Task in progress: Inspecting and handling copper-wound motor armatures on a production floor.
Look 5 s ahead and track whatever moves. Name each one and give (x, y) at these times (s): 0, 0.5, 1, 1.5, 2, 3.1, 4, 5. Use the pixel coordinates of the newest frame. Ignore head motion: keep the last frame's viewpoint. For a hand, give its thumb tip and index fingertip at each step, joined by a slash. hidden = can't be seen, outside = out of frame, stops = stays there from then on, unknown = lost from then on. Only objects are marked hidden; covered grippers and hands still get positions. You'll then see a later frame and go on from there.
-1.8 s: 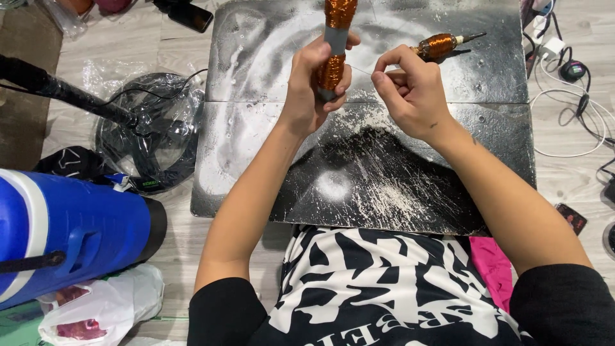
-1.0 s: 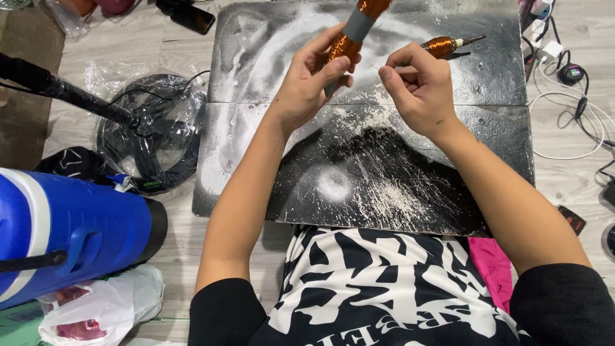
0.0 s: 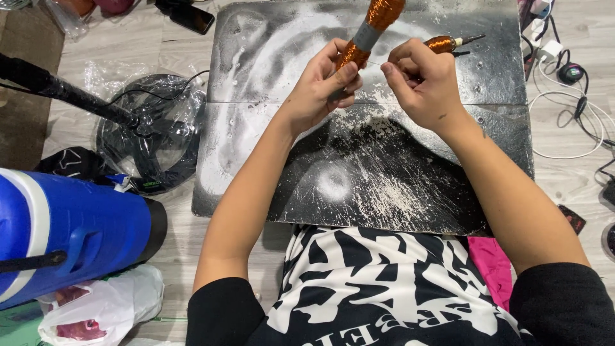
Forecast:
gray pipe wound with copper wire: (365, 37) (372, 39) (378, 48) (381, 49) (373, 45) (373, 41) (376, 43) (370, 43)
left hand: (355, 67)/(360, 56) (355, 58)/(371, 46) (370, 81)/(376, 57) (364, 76)/(376, 57) (363, 66)/(375, 48) (350, 57)/(369, 38) (360, 67)/(376, 64) (358, 66)/(377, 57)
right hand: (383, 66)/(392, 66) (388, 61)/(395, 60) (384, 65)/(388, 61) (382, 63)/(379, 45) (381, 65)/(384, 62) (383, 64)/(386, 64) (386, 63)/(390, 62) (380, 66)/(382, 66)

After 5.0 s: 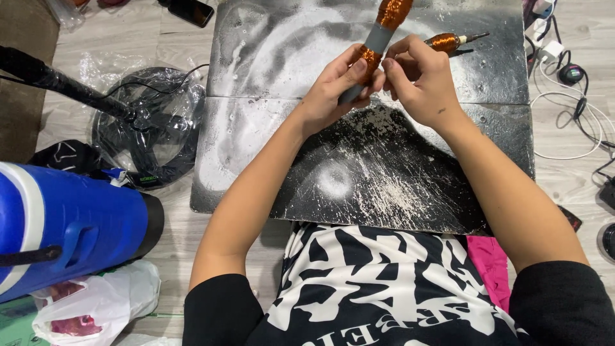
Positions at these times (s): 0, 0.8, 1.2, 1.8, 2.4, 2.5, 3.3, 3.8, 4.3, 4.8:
gray pipe wound with copper wire: (378, 39) (369, 55) (350, 50) (340, 36) (365, 57) (367, 57) (374, 68) (372, 65) (351, 42) (341, 34)
left hand: (365, 62)/(384, 54) (380, 94)/(386, 61) (379, 80)/(372, 44) (360, 57)/(358, 25) (375, 83)/(380, 55) (376, 86)/(382, 57) (380, 97)/(386, 66) (378, 98)/(384, 61) (366, 67)/(367, 35) (356, 52)/(349, 29)
right hand: (387, 64)/(389, 64) (390, 58)/(384, 55) (367, 82)/(364, 89) (376, 87)/(368, 84) (404, 57)/(393, 52) (406, 54)/(395, 51) (412, 45)/(405, 44) (391, 60)/(383, 60) (370, 73)/(371, 83) (370, 81)/(358, 83)

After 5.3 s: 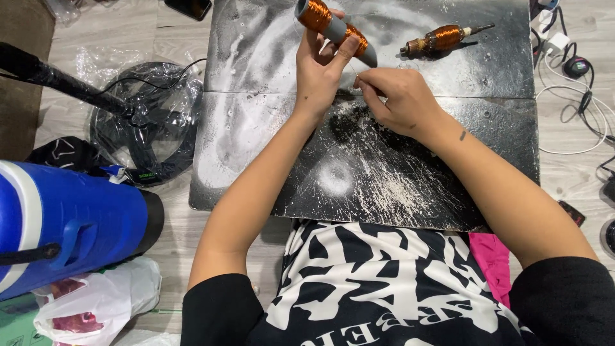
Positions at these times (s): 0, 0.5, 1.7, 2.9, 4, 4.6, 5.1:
gray pipe wound with copper wire: (335, 31) (341, 40) (357, 48) (356, 48) (352, 45) (371, 50) (354, 41)
left hand: (357, 43)/(344, 17) (365, 50)/(356, 17) (365, 70)/(368, 33) (364, 71)/(365, 31) (361, 51)/(367, 40) (372, 67)/(378, 42) (369, 52)/(360, 32)
right hand: (365, 87)/(358, 86) (365, 72)/(365, 69) (373, 73)/(381, 50) (379, 76)/(387, 51) (388, 61)/(386, 56) (378, 65)/(376, 71) (365, 84)/(362, 94)

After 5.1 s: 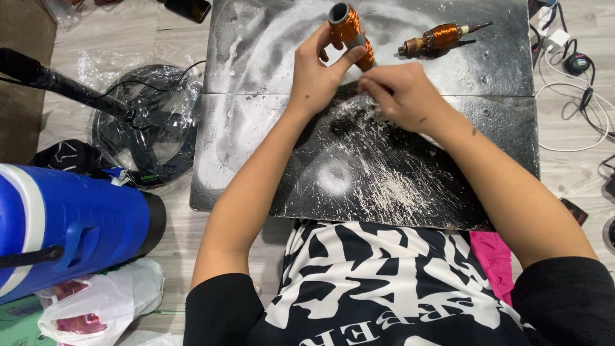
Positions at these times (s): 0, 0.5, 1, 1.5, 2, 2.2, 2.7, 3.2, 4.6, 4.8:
gray pipe wound with copper wire: (354, 40) (367, 58) (363, 37) (361, 58) (364, 41) (350, 27) (359, 48) (372, 45) (352, 44) (351, 43)
left hand: (368, 51)/(359, 32) (374, 72)/(373, 47) (367, 50)/(368, 27) (369, 70)/(368, 49) (364, 55)/(368, 32) (359, 41)/(354, 17) (367, 65)/(365, 39) (374, 63)/(378, 32) (361, 57)/(366, 21) (361, 70)/(364, 24)
right hand: (365, 83)/(362, 94) (392, 53)/(384, 57) (366, 84)/(357, 87) (395, 53)/(386, 57) (364, 72)/(358, 76) (359, 81)/(353, 88) (393, 48)/(386, 53) (371, 62)/(373, 62) (373, 66)/(372, 68) (376, 65)/(372, 66)

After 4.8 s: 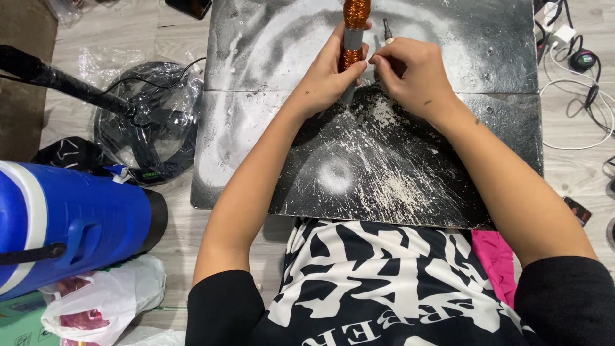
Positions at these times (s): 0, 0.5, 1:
copper-wound motor armature with shaft: (389, 50) (389, 62) (394, 61)
right hand: (379, 61)/(374, 62) (423, 55)/(386, 31) (415, 52)/(404, 35)

